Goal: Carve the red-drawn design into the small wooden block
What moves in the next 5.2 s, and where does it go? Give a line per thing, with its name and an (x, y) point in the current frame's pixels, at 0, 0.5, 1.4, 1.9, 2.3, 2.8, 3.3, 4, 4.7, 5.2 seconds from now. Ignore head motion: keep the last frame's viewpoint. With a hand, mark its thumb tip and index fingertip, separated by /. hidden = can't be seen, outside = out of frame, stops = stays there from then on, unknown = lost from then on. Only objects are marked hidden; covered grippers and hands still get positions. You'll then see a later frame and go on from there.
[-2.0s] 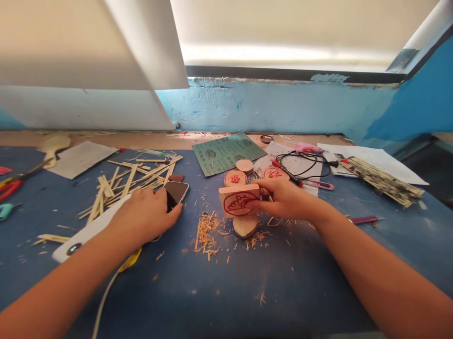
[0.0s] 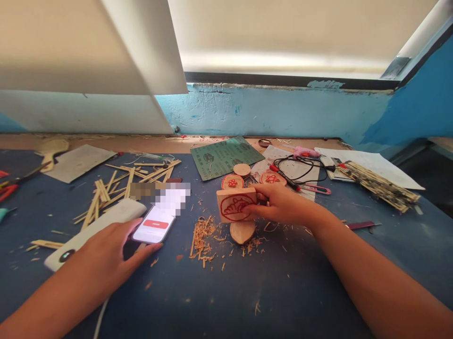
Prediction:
small wooden block with red design: (236, 205) (247, 214) (245, 220) (241, 223) (240, 225) (240, 226) (240, 224) (239, 225) (239, 227) (241, 223)
smartphone: (161, 217) (168, 208) stops
wooden-handled carving tool: hidden hidden (257, 194) (251, 193) (245, 193) (245, 190) (243, 189) (240, 190) (239, 190) (245, 190)
left hand: (161, 237)/(147, 223) (244, 197)/(241, 187) (251, 200)/(253, 204) (248, 201)/(248, 208) (244, 208)/(249, 209) (248, 202)/(253, 208) (244, 244)/(248, 215) (245, 248)/(243, 220) (244, 247)/(242, 223) (245, 250)/(249, 215)
right hand: (247, 213)/(244, 205) (251, 215)/(257, 207) (242, 192)/(249, 198) (236, 197)/(238, 170) (230, 200)/(240, 162) (235, 193)/(238, 165) (234, 190)/(236, 165) (234, 192)/(231, 174) (234, 193)/(229, 175) (239, 188)/(236, 171)

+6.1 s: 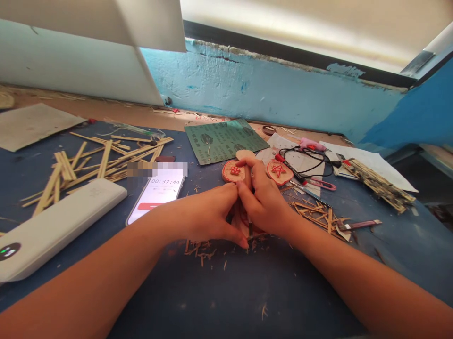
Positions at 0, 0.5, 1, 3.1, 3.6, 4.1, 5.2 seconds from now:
wooden-handled carving tool: (248, 181) (254, 182) (247, 180) (255, 180) (249, 181) (247, 179) (257, 182)

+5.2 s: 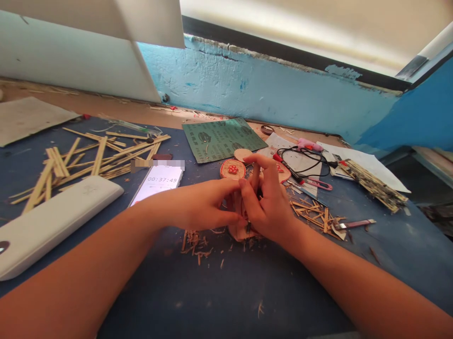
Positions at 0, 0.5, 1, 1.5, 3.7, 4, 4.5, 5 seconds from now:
small wooden block with red design: (241, 218) (244, 219) (239, 214) (233, 218) (234, 220) (231, 219) stops
wooden-handled carving tool: (255, 181) (262, 182) (263, 198) hidden (250, 191) (252, 186) (251, 188) (249, 190)
left hand: (246, 224)/(247, 214) (255, 202)/(254, 207) (257, 189)/(253, 191) (249, 183)/(256, 193) (257, 178)/(262, 196) (253, 177)/(260, 194) (254, 180)/(262, 194) (256, 180)/(263, 196)
right hand: (245, 184)/(244, 162) (248, 183)/(253, 158) (235, 207)/(260, 173) (221, 212)/(240, 225) (226, 218)/(230, 228) (224, 213)/(232, 225) (226, 213)/(234, 228) (229, 217)/(235, 230)

